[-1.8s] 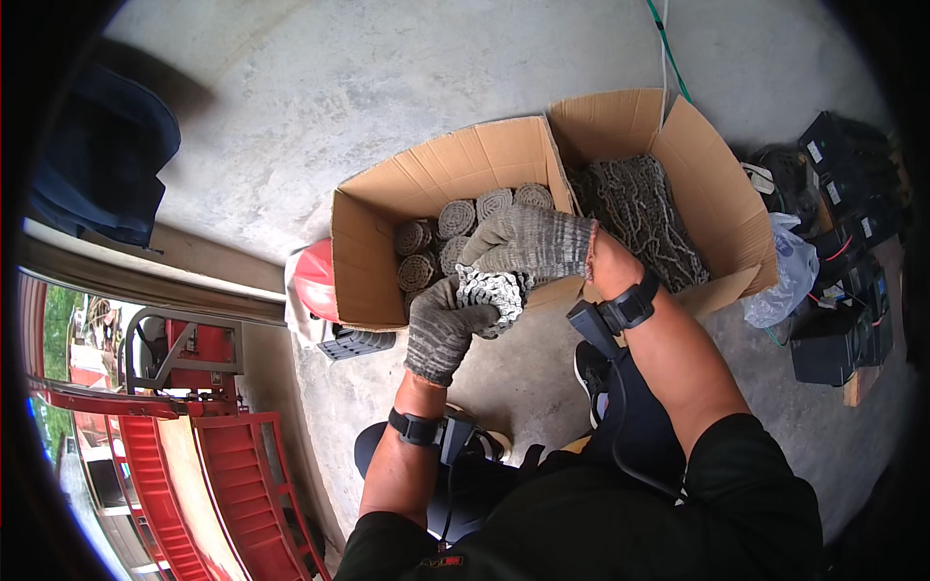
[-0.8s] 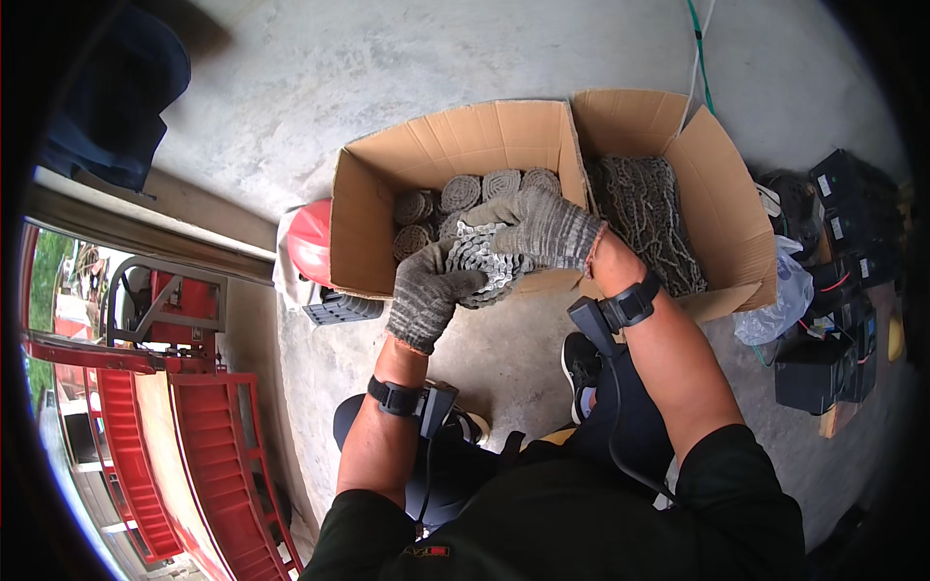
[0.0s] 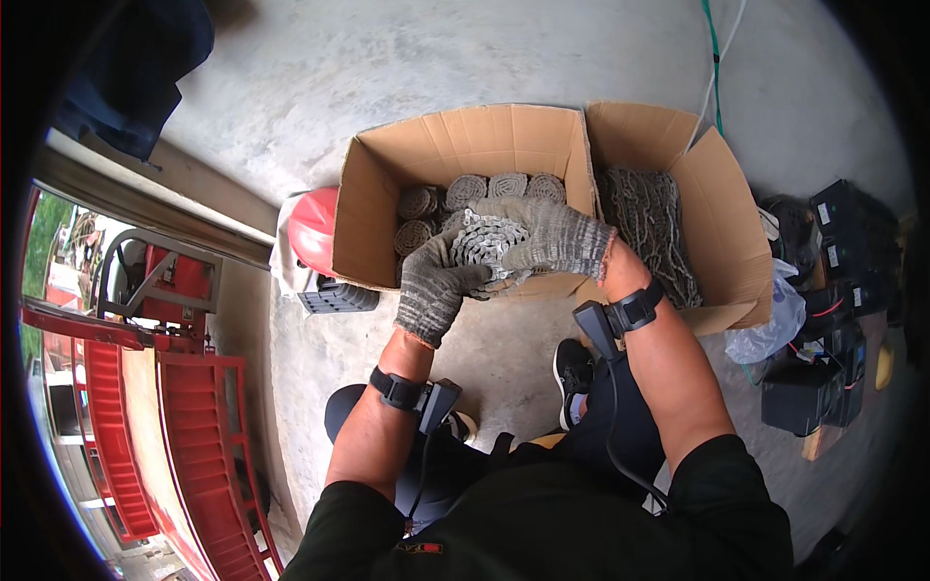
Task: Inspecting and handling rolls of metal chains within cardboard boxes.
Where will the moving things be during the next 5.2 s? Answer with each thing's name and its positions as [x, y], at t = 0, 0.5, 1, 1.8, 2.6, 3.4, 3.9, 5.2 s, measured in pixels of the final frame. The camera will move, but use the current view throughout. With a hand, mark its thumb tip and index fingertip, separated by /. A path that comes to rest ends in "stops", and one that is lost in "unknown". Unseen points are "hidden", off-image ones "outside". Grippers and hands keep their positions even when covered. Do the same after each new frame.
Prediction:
coiled silver roller chain: [490, 248] [487, 250] [481, 243] [480, 237] [477, 232] [480, 235] [476, 235] [449, 229]
left hand: [486, 273]/[481, 234] [482, 273]/[474, 236] [478, 262]/[469, 220] [483, 261]/[464, 212] [487, 259]/[447, 206] [489, 261]/[449, 209] [476, 247]/[450, 208] [461, 244]/[432, 199]
right hand: [504, 257]/[479, 206] [505, 266]/[476, 211] [497, 264]/[475, 198] [493, 253]/[481, 188] [494, 252]/[481, 189] [494, 256]/[480, 195] [498, 253]/[478, 191] [520, 227]/[503, 200]

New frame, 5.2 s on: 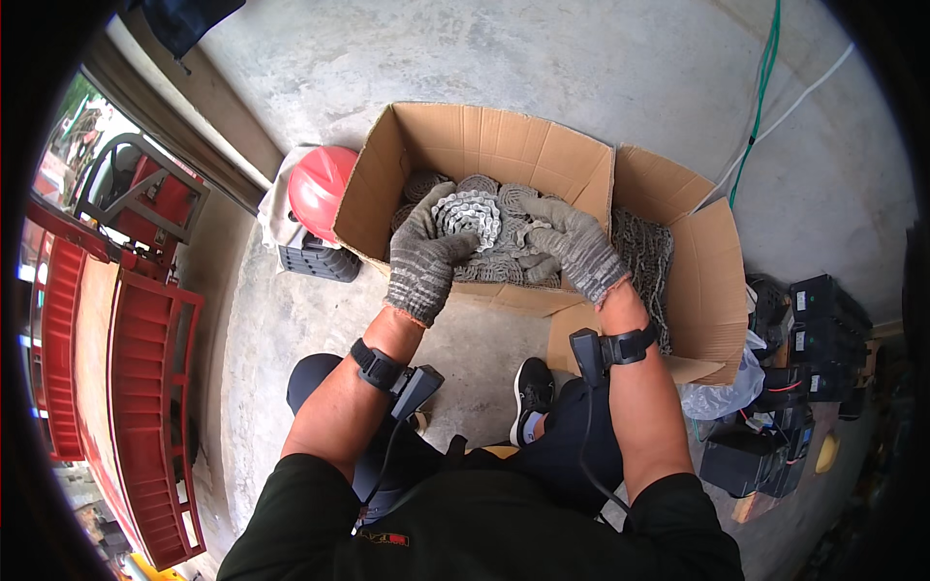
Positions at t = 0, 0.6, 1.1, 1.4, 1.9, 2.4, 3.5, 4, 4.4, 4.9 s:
coiled silver roller chain: [466, 221] [476, 232] [478, 231] [481, 236] [483, 239] [492, 242] [505, 261] [506, 249] stops
left hand: [475, 239]/[456, 187] [473, 253]/[471, 188] [474, 248]/[469, 186] [475, 254]/[474, 195] [477, 265]/[475, 203] [484, 271]/[484, 210] [458, 229]/[461, 215] [474, 240]/[475, 223] [481, 249]/[482, 243] [478, 239]/[483, 224]
right hand: [533, 238]/[521, 208] [500, 256]/[498, 238] [510, 231]/[499, 206] [506, 230]/[500, 209] [493, 246]/[498, 237] [492, 259]/[493, 241] [509, 269]/[510, 247] [513, 256]/[519, 229] [511, 248]/[519, 222] [504, 242]/[523, 222]

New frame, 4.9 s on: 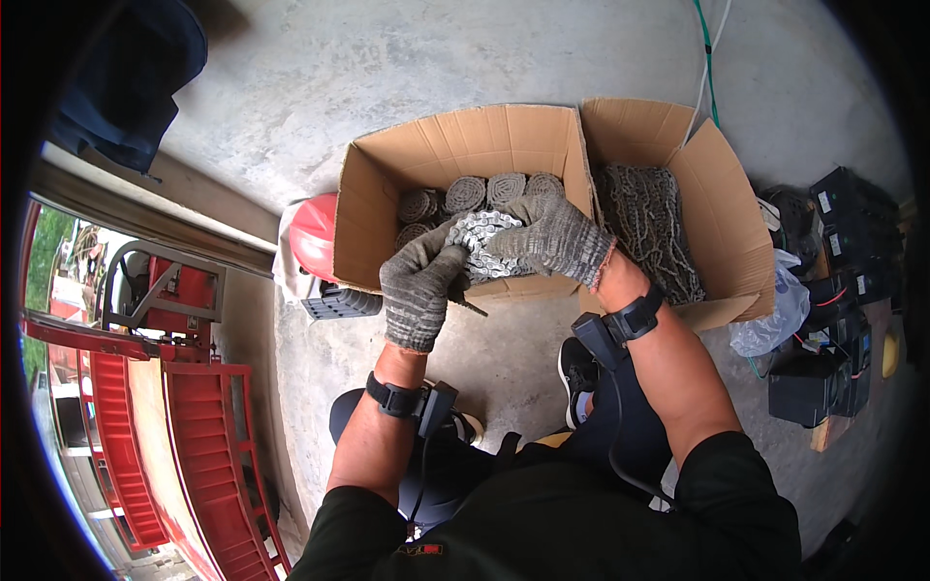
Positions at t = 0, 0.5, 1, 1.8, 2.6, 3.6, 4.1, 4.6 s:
coiled silver roller chain: [487, 244] [485, 244] [481, 248] [472, 235] [464, 226] [463, 233] [468, 240] [480, 244]
left hand: [457, 248]/[460, 231] [461, 252]/[466, 251] [460, 256]/[462, 260] [450, 244]/[457, 249] [462, 248]/[456, 219] [467, 256]/[457, 219] [470, 260]/[461, 231] [480, 267]/[474, 238]
right hand: [488, 241]/[502, 215] [492, 242]/[487, 209] [486, 257]/[500, 236] [486, 257]/[474, 212] [478, 246]/[469, 194] [475, 247]/[477, 240] [479, 253]/[489, 248] [490, 251]/[492, 238]

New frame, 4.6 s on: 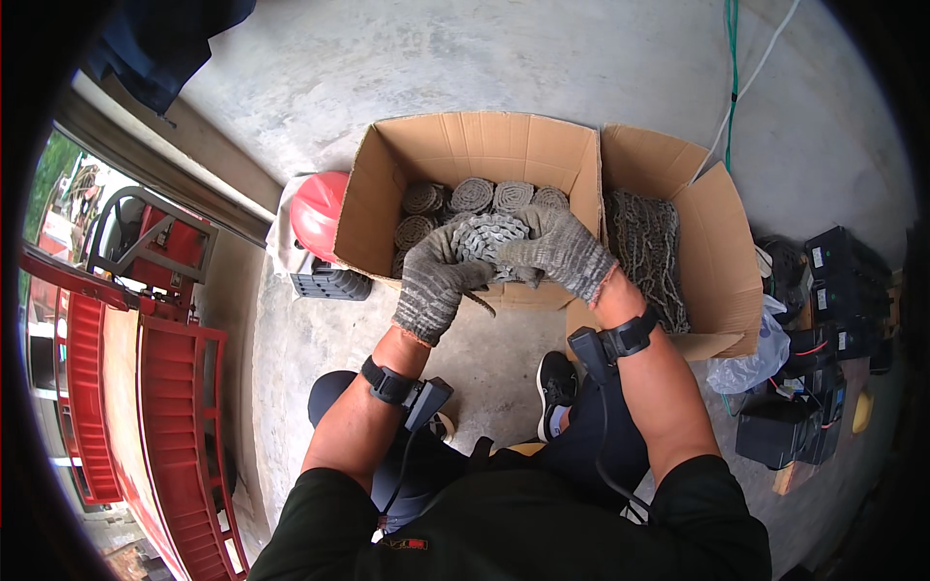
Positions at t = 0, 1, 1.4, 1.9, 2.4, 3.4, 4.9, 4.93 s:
coiled silver roller chain: [491, 244] [500, 256] [496, 268] [505, 254] [498, 242] [486, 238] [514, 275] [514, 275]
left hand: [487, 267]/[486, 237] [488, 272]/[487, 252] [496, 282]/[494, 268] [484, 253]/[485, 267] [485, 257]/[488, 249] [475, 249]/[477, 248] [500, 270]/[501, 266] [498, 269]/[500, 265]
right hand: [500, 252]/[503, 240] [498, 247]/[496, 235] [498, 268]/[499, 246] [504, 250]/[517, 244] [510, 231]/[523, 233] [503, 266]/[503, 229] [508, 266]/[512, 251] [508, 264]/[512, 249]

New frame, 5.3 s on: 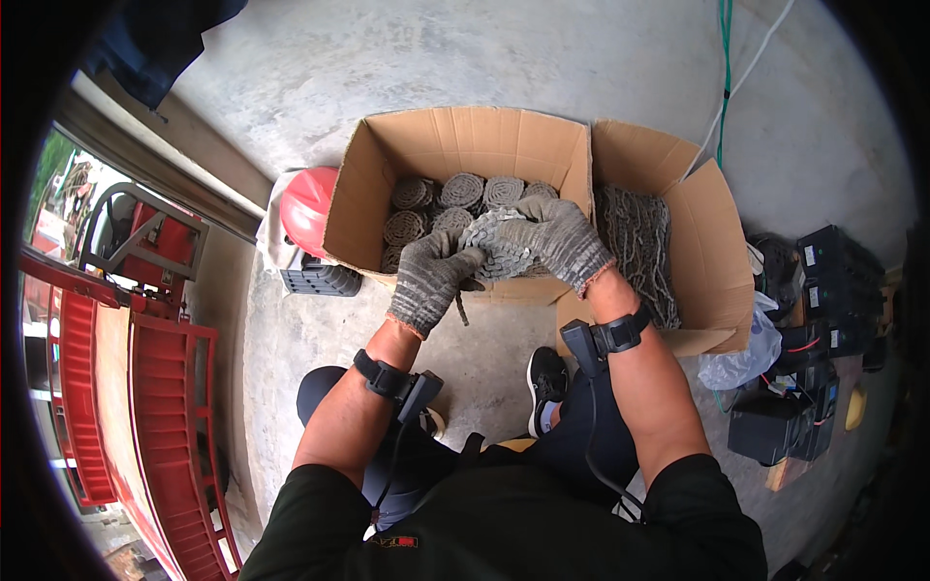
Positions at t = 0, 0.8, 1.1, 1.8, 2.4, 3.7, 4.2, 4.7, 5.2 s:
coiled silver roller chain: [500, 244] [498, 271] [496, 245] [488, 228] [474, 228] [399, 168] [435, 180] [424, 172] [448, 185]
left hand: [478, 251]/[482, 248] [480, 266]/[480, 253] [469, 242]/[474, 238] [456, 227]/[452, 217] [479, 229]/[486, 221] [414, 199]/[398, 154] [441, 213]/[432, 162] [428, 196]/[413, 150] [447, 211]/[441, 162]
right hand: [497, 233]/[503, 220] [492, 264]/[496, 252] [497, 235]/[502, 228] [496, 217]/[509, 216] [488, 228]/[489, 209] [531, 229]/[539, 172] [577, 221]/[592, 174] [600, 216]/[612, 174] [600, 207]/[614, 167]

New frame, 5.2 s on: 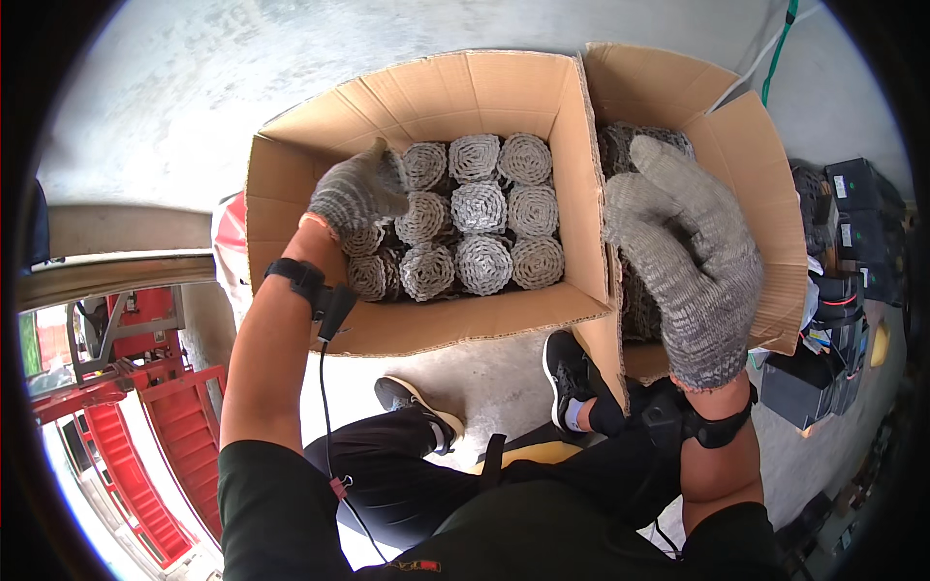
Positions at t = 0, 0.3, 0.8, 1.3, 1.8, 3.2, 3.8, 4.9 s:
coiled silver roller chain: [394, 174] [485, 198] [548, 260] [541, 265] [534, 264] [534, 264] [534, 264] hidden
loose gray roller chain: hidden hidden hidden hidden hidden hidden [658, 215] [454, 324]
left hand: [401, 210]/[381, 142] [478, 228]/[479, 185] [529, 276]/[553, 239] [536, 271]/[549, 249] [526, 261]/[529, 219] [519, 441]/[516, 393] [525, 424]/[522, 383] [449, 344]/[388, 267]
right hand: [623, 239]/[645, 158] [621, 239]/[639, 161] [644, 240]/[659, 171] [631, 248]/[651, 164] [601, 230]/[609, 167] [617, 242]/[617, 215] [643, 196]/[650, 175] [491, 361]/[460, 328]

